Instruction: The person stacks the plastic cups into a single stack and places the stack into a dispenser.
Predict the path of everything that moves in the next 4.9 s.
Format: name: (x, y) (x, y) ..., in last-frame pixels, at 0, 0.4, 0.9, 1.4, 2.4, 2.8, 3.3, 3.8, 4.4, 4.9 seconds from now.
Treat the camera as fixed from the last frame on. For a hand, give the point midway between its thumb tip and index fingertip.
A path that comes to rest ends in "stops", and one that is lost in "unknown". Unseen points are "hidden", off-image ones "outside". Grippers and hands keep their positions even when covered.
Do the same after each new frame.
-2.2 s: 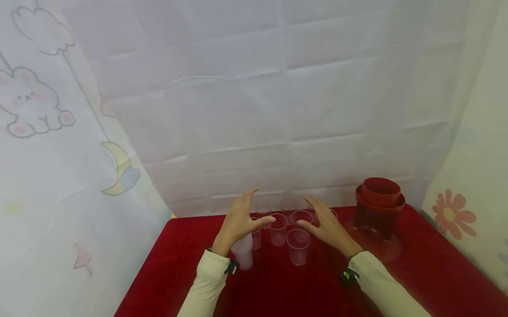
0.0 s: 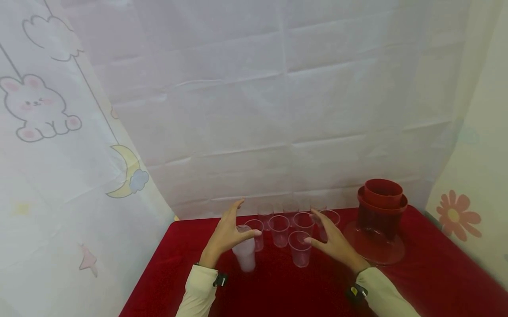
left hand: (257, 217) (256, 219) (254, 224) (254, 228) (249, 234) (250, 236) stops
right hand: (315, 226) (313, 230) (312, 232) (312, 236) (311, 241) (311, 242) (308, 243) stops

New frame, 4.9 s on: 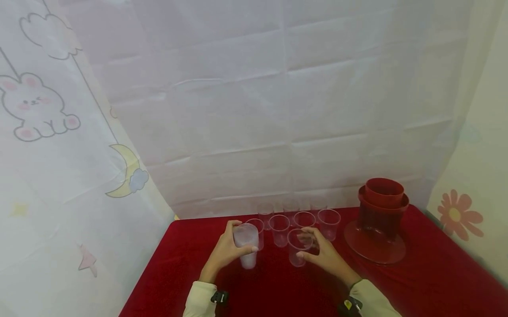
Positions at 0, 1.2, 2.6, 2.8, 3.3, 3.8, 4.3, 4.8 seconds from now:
stack of translucent plastic cups: (247, 245) (253, 246) (254, 248) stops
clear plastic cup: (299, 247) (299, 238) (293, 228) (292, 226) (287, 223) (282, 220) (274, 220) (268, 224)
left hand: (254, 236) (259, 240) (263, 240) stops
right hand: (306, 242) (308, 234) (306, 223) (304, 221) (299, 218) (291, 217) (284, 216) (277, 220)

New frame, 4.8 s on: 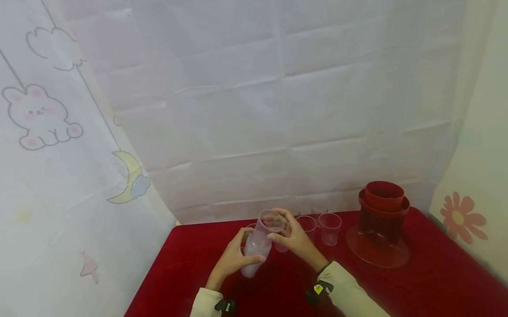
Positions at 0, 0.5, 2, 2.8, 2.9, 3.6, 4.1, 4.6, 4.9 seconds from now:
clear plastic cup: (267, 228) (265, 232) (263, 238) (259, 243) (259, 244) (257, 247) (257, 248) (256, 248) hidden
right hand: (276, 224) (274, 228) (272, 235) (268, 239) (268, 239) (268, 242) (268, 244) (271, 242) (274, 240)

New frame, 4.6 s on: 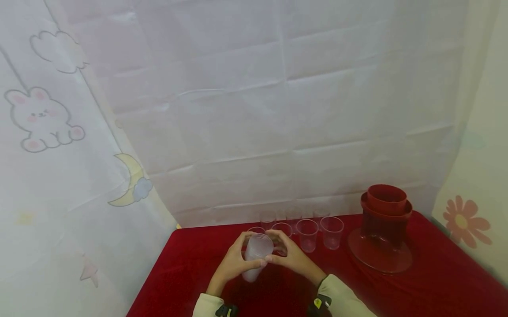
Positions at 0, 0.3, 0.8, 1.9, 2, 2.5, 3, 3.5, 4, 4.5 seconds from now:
right hand: (272, 245) (275, 243) (280, 239) (297, 234) (298, 233) (304, 232) (312, 231) (320, 229) (325, 228) (333, 225)

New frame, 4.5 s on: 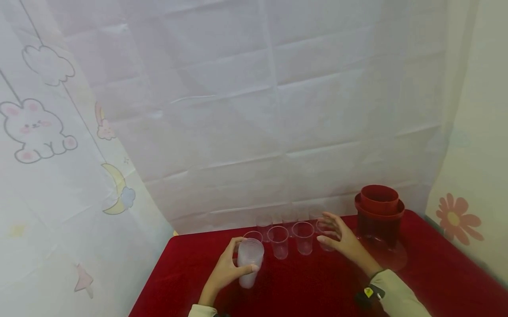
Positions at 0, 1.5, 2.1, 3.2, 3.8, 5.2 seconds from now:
right hand: (328, 226) (346, 222) (346, 222) (337, 227) (336, 229) (340, 227)

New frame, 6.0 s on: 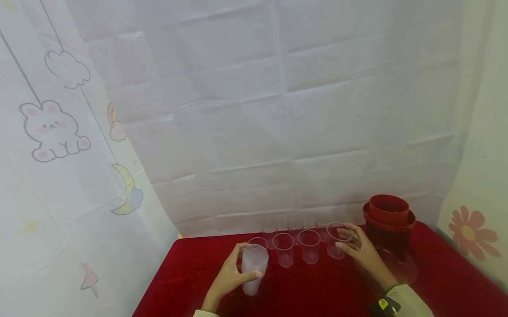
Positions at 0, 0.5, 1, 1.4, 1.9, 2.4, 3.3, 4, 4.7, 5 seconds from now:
clear plastic cup: (337, 240) (337, 240) (335, 240) (335, 239) (335, 238) (334, 236) (328, 234) (324, 233) (320, 234) (319, 233)
right hand: (348, 234) (348, 235) (347, 234) (347, 234) (346, 232) (345, 230) (340, 228) (336, 228) (332, 227) (330, 226)

